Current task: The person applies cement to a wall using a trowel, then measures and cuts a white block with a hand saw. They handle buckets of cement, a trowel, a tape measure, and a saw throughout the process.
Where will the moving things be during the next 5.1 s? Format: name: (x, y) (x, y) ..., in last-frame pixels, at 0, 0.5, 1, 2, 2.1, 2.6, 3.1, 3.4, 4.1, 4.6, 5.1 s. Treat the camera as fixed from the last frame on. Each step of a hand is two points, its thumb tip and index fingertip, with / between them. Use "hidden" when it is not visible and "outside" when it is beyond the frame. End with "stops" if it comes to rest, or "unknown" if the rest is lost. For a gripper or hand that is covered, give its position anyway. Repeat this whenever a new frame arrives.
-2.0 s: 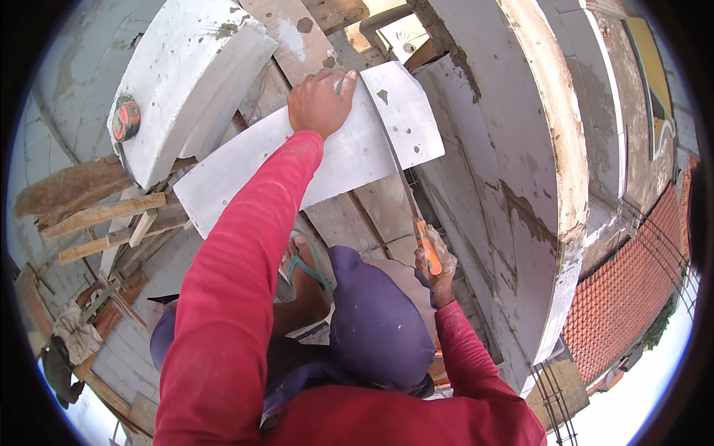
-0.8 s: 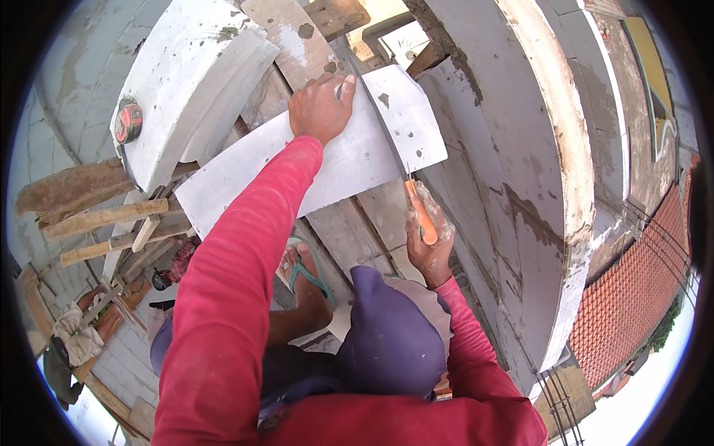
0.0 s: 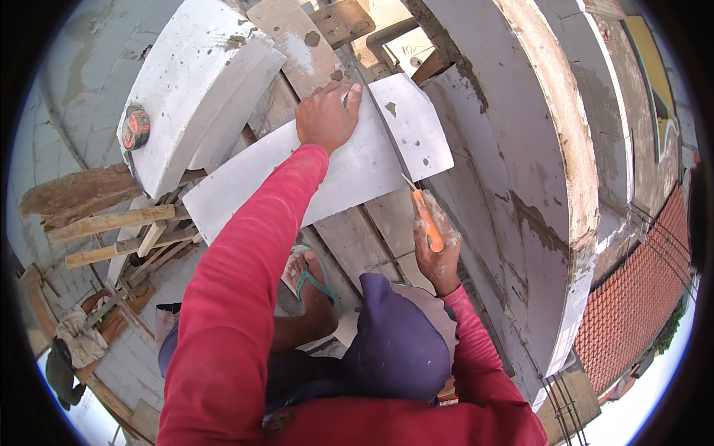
hand saw with orange handle: (412, 185) (433, 244) (412, 180) (433, 228) (413, 170) (433, 224) (423, 216) (429, 237) (432, 240) (429, 213) (438, 215)
long white concrete block: (331, 167) (340, 165) (338, 163) (340, 161) (340, 162) (342, 162) (339, 164) (337, 167) (340, 157) (345, 157) (331, 162)
left hand: (358, 90)/(353, 89) (364, 90)/(355, 92) (363, 88)/(355, 90) (364, 89)/(355, 91) (365, 89)/(356, 92) (365, 90)/(357, 90) (364, 92)/(355, 92) (362, 92)/(354, 94) (363, 85)/(355, 85) (367, 84)/(357, 84) (256, 164)/(230, 155)
right hand: (416, 239)/(423, 219) (433, 262)/(436, 247) (416, 227)/(424, 206) (428, 246)/(436, 228) (419, 220)/(427, 199) (432, 243)/(436, 224) (424, 246)/(433, 226) (425, 253)/(432, 232) (428, 259)/(436, 242) (429, 240)/(439, 222) (439, 253)/(450, 229)

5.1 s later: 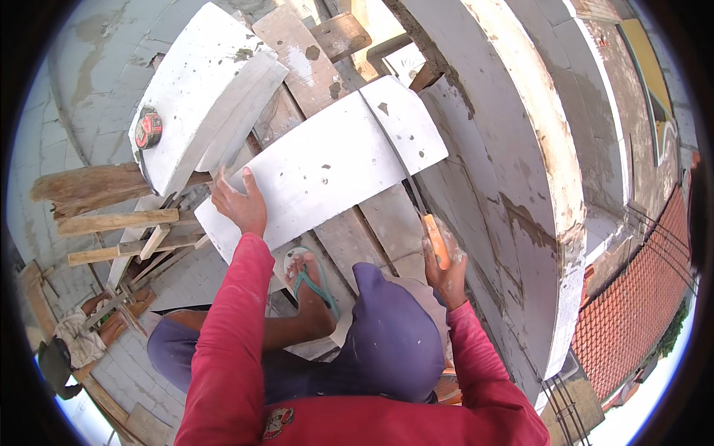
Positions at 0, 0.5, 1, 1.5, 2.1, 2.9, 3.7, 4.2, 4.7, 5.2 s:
hand saw with orange handle: (423, 210) (401, 199) (408, 193) (427, 231) (453, 286) (453, 299) (446, 288) (440, 231) (463, 300) (436, 243)
long white concrete block: (324, 165) (305, 183) (319, 185) (327, 211) (334, 230) (350, 229) (344, 231) (350, 225) (355, 218) (351, 204)
left hand: (256, 167)/(233, 158) (338, 152)/(305, 118) (349, 155)/(343, 125) (360, 198)/(338, 131) (381, 223)/(359, 151) (389, 220)/(362, 147) (381, 219)/(352, 150) (383, 216)/(352, 148) (381, 201)/(356, 141) (371, 183)/(354, 142)
right hand: (425, 245)/(434, 222) (414, 234)/(420, 204) (410, 224)/(417, 200) (429, 270)/(441, 241) (447, 321)/(462, 292) (450, 316)/(462, 291) (442, 317)/(454, 292) (437, 289)/(449, 263) (462, 321)/(469, 300) (434, 272)/(442, 249)

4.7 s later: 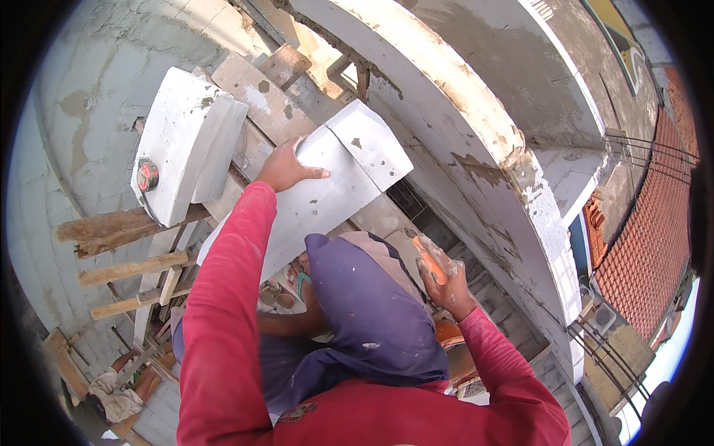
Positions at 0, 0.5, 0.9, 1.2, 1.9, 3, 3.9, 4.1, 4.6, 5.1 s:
hand saw with orange handle: (411, 235) (379, 197) (374, 177) (382, 202) (398, 196) (390, 180) (369, 140) (383, 161) (368, 145) (382, 176)
long white concrete block: (312, 196) (310, 190) (312, 180) (317, 179) (324, 173) (326, 171) (327, 164) (326, 166) (327, 171) (328, 175)
left hand: (326, 176)/(300, 139) (319, 167)/(304, 142) (332, 118)/(315, 101) (373, 125)/(361, 112) (375, 119)/(363, 109) (380, 119)/(368, 107) (381, 118)/(369, 108) (383, 117)/(369, 105) (385, 123)/(370, 110) (381, 124)/(368, 110)
right hand: (417, 256)/(416, 234) (385, 222)/(387, 201) (378, 200)/(379, 178) (384, 216)/(384, 196) (399, 209)/(399, 190) (394, 195)/(394, 178) (380, 168)/(380, 149) (384, 178)/(387, 168) (378, 169)/(379, 156) (392, 193)/(389, 175)

